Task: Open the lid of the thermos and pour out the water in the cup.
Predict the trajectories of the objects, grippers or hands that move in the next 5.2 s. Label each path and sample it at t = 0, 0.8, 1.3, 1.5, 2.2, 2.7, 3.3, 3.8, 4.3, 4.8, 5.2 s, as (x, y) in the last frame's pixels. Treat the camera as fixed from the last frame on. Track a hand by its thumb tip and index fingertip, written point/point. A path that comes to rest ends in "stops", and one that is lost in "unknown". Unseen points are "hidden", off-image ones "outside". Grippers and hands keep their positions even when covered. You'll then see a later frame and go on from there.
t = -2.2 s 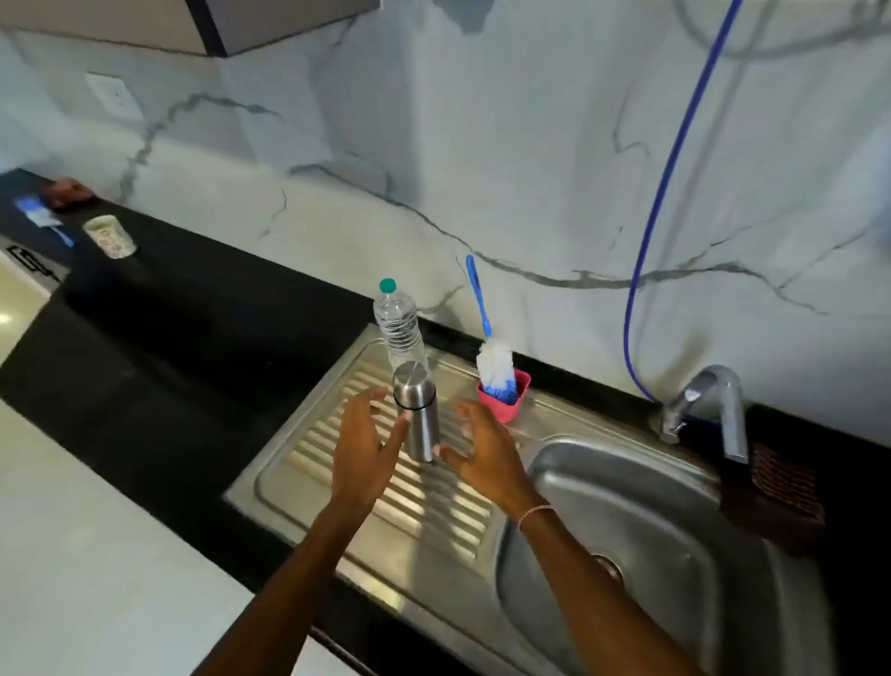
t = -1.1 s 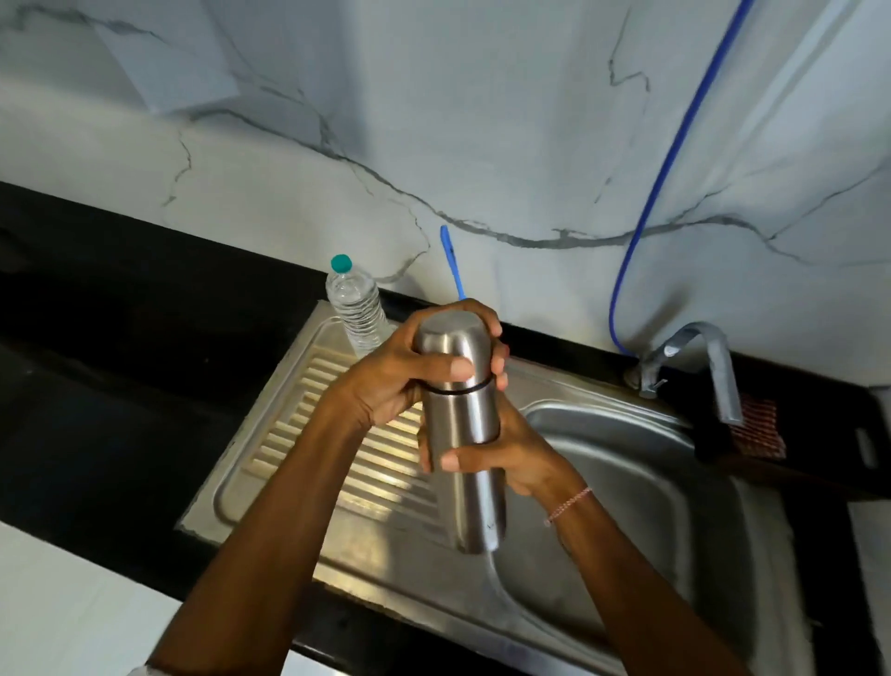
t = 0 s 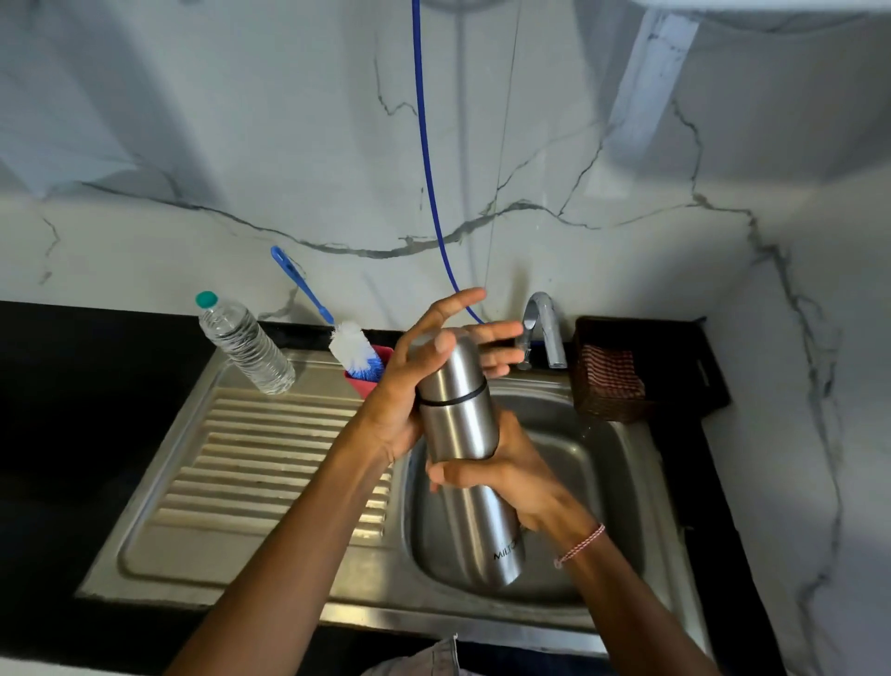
steel thermos body: (472, 488) (483, 455) (487, 451) (482, 452) (462, 467) (462, 461) (455, 477) (460, 446) (462, 456) (462, 470) (459, 489)
steel thermos cup lid: (447, 364) (461, 347) (408, 329) (393, 359) (332, 448) (344, 434) stops
black thermos stopper: hidden hidden (468, 350) (463, 352) (451, 386) (452, 384) (426, 375) (429, 376) (433, 373) (441, 379) (426, 397)
left hand: (471, 331)/(483, 305) (479, 358)/(458, 325) (437, 343)/(409, 318) (425, 390)/(386, 345) (354, 475)/(332, 436) (372, 422)/(341, 412) (465, 390)/(464, 354) (473, 364)/(450, 362) (462, 336)/(454, 363) (450, 322)/(458, 368) (465, 372)/(486, 355)
right hand: (432, 472)/(437, 435) (438, 435)/(471, 400) (441, 436)/(479, 402) (437, 437)/(473, 400) (425, 461)/(452, 428) (423, 455)/(453, 424) (421, 471)/(424, 424) (417, 451)/(451, 417) (415, 458)/(448, 414) (416, 464)/(444, 421) (424, 497)/(428, 438)

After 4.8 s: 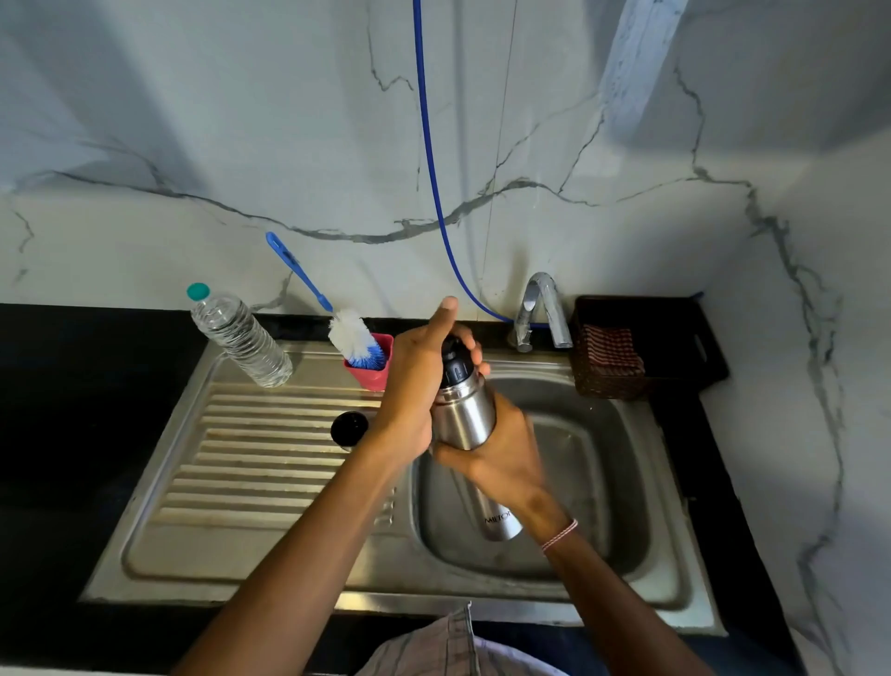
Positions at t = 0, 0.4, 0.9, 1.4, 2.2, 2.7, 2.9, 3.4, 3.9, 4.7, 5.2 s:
steel thermos body: (476, 453) (475, 471) (489, 444) (496, 440) (503, 445) (484, 449) (466, 448) (449, 445) (449, 442) (505, 482) (493, 490)
black thermos stopper: (454, 361) (443, 380) (459, 348) (431, 337) (412, 394) (362, 407) (309, 443) stops
left hand: (461, 302)/(471, 350) (484, 352)/(500, 334) (481, 353)/(469, 316) (432, 335)/(427, 320) (439, 414)/(424, 369) (383, 433)/(358, 397) (335, 461)/(306, 437) (315, 469)/(303, 446) (327, 473)/(295, 439) (404, 494)/(383, 453) (401, 502)/(379, 464)
right hand: (430, 449)/(456, 404) (441, 481)/(442, 422) (446, 436)/(479, 397) (453, 436)/(489, 399) (464, 441)/(497, 401) (446, 452)/(478, 414) (431, 454)/(459, 414) (415, 458)/(441, 419) (415, 455)/(442, 412) (480, 497)/(494, 452) (472, 508)/(480, 466)

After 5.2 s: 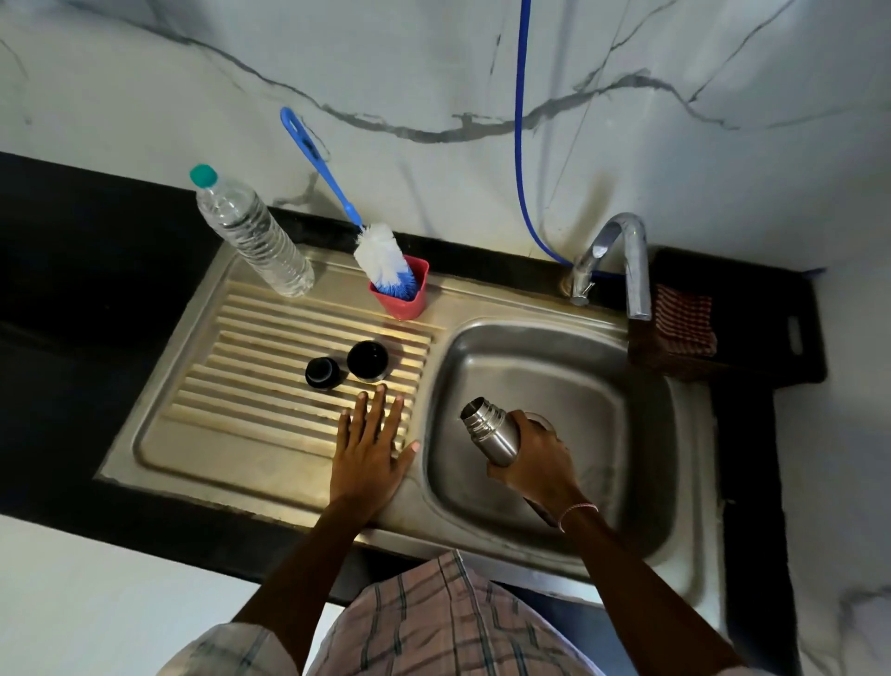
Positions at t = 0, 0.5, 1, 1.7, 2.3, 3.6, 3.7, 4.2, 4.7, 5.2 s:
steel thermos body: (512, 454) (515, 456) (517, 459) (518, 456) (519, 456) (529, 452) (532, 452) (535, 452) stops
right hand: (486, 469)/(502, 425) (486, 466)/(507, 423) (491, 471)/(511, 425) (491, 470)/(511, 423) (491, 471)/(511, 423) (498, 462)/(521, 415) (498, 461)/(522, 414) (501, 463)/(524, 417) (505, 457)/(525, 414) (509, 457)/(518, 418)

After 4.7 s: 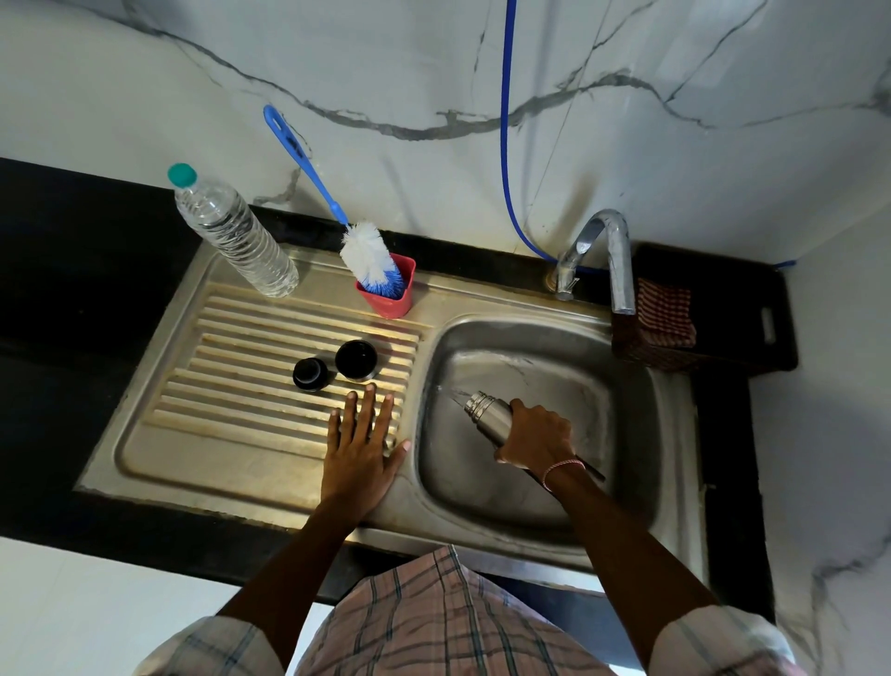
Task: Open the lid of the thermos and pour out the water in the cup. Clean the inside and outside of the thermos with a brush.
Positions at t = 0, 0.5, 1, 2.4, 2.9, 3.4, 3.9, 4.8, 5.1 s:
steel thermos body: (529, 439) (527, 439) (528, 439) (533, 448) (521, 443) (499, 412) (380, 392) (350, 407) (339, 407)
left hand: (405, 447)/(384, 401) (404, 445)/(384, 400) (404, 445)/(383, 399) (404, 446)/(383, 400) (404, 446)/(383, 400) (395, 445)/(378, 402) (346, 450)/(308, 411) (365, 431)/(343, 398) (371, 422)/(335, 379)
right hand: (496, 452)/(515, 409) (500, 452)/(508, 413) (499, 453)/(503, 411) (498, 461)/(507, 429) (493, 460)/(507, 406) (468, 429)/(493, 376) (353, 414)/(383, 345) (319, 433)/(341, 362) (308, 436)/(335, 357)

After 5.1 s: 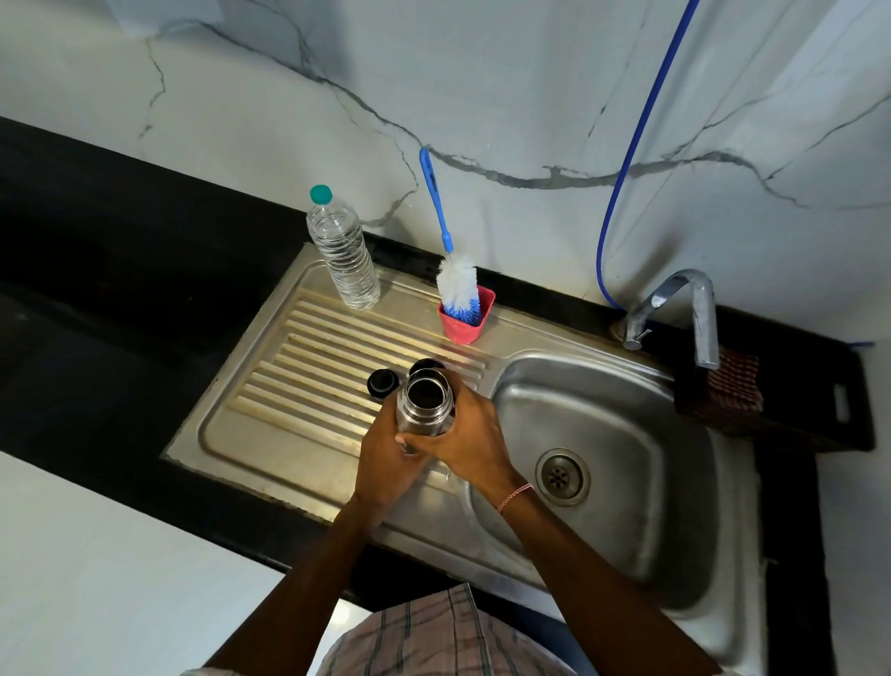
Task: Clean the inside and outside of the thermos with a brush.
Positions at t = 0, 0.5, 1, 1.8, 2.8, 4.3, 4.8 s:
steel thermos body: (422, 417) (415, 404) (400, 368) (400, 368) (414, 375) (421, 382) (425, 383)
blue and white bottle brush: (451, 256) (451, 256) (451, 256) (487, 225) (505, 245) (563, 261) (559, 283)
left hand: (447, 437)/(416, 391) (450, 419)/(404, 386) (437, 378)/(387, 350) (437, 382)/(388, 353) (451, 394)/(400, 359) (458, 401)/(409, 363) (461, 403)/(413, 362)
right hand: (395, 438)/(427, 370) (464, 240)/(473, 219) (390, 182)/(381, 150) (474, 158)/(509, 137) (519, 191)/(521, 188) (603, 238)/(629, 220) (607, 263)/(618, 257)

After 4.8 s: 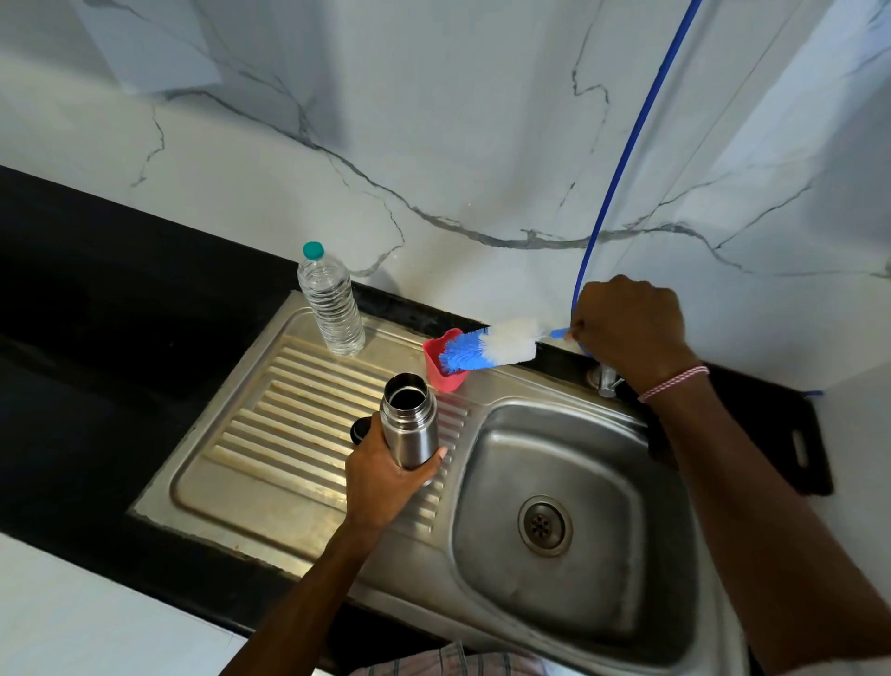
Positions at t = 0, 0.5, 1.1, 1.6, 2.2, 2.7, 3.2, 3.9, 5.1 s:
steel thermos body: (411, 433) (408, 434) (420, 431) (421, 423) (439, 451) (469, 467) (482, 482) (498, 487) (515, 485)
blue and white bottle brush: (537, 336) (494, 335) (570, 371) (597, 440) (634, 480) (691, 515) (766, 516) (828, 523) (701, 528)
left hand: (447, 453)/(398, 412) (446, 453)/(398, 415) (454, 458)/(408, 416) (458, 438)/(406, 407) (461, 480)/(435, 433) (488, 493)/(476, 446) (502, 513)/(498, 447) (517, 523)/(528, 458) (530, 523)/(550, 467)
right hand: (581, 322)/(591, 317) (527, 322)/(518, 318) (600, 381)/(608, 377) (628, 489)/(623, 480) (673, 533)/(664, 521) (743, 569)/(753, 562) (840, 544)/(833, 519) outside (774, 532)/(762, 536)

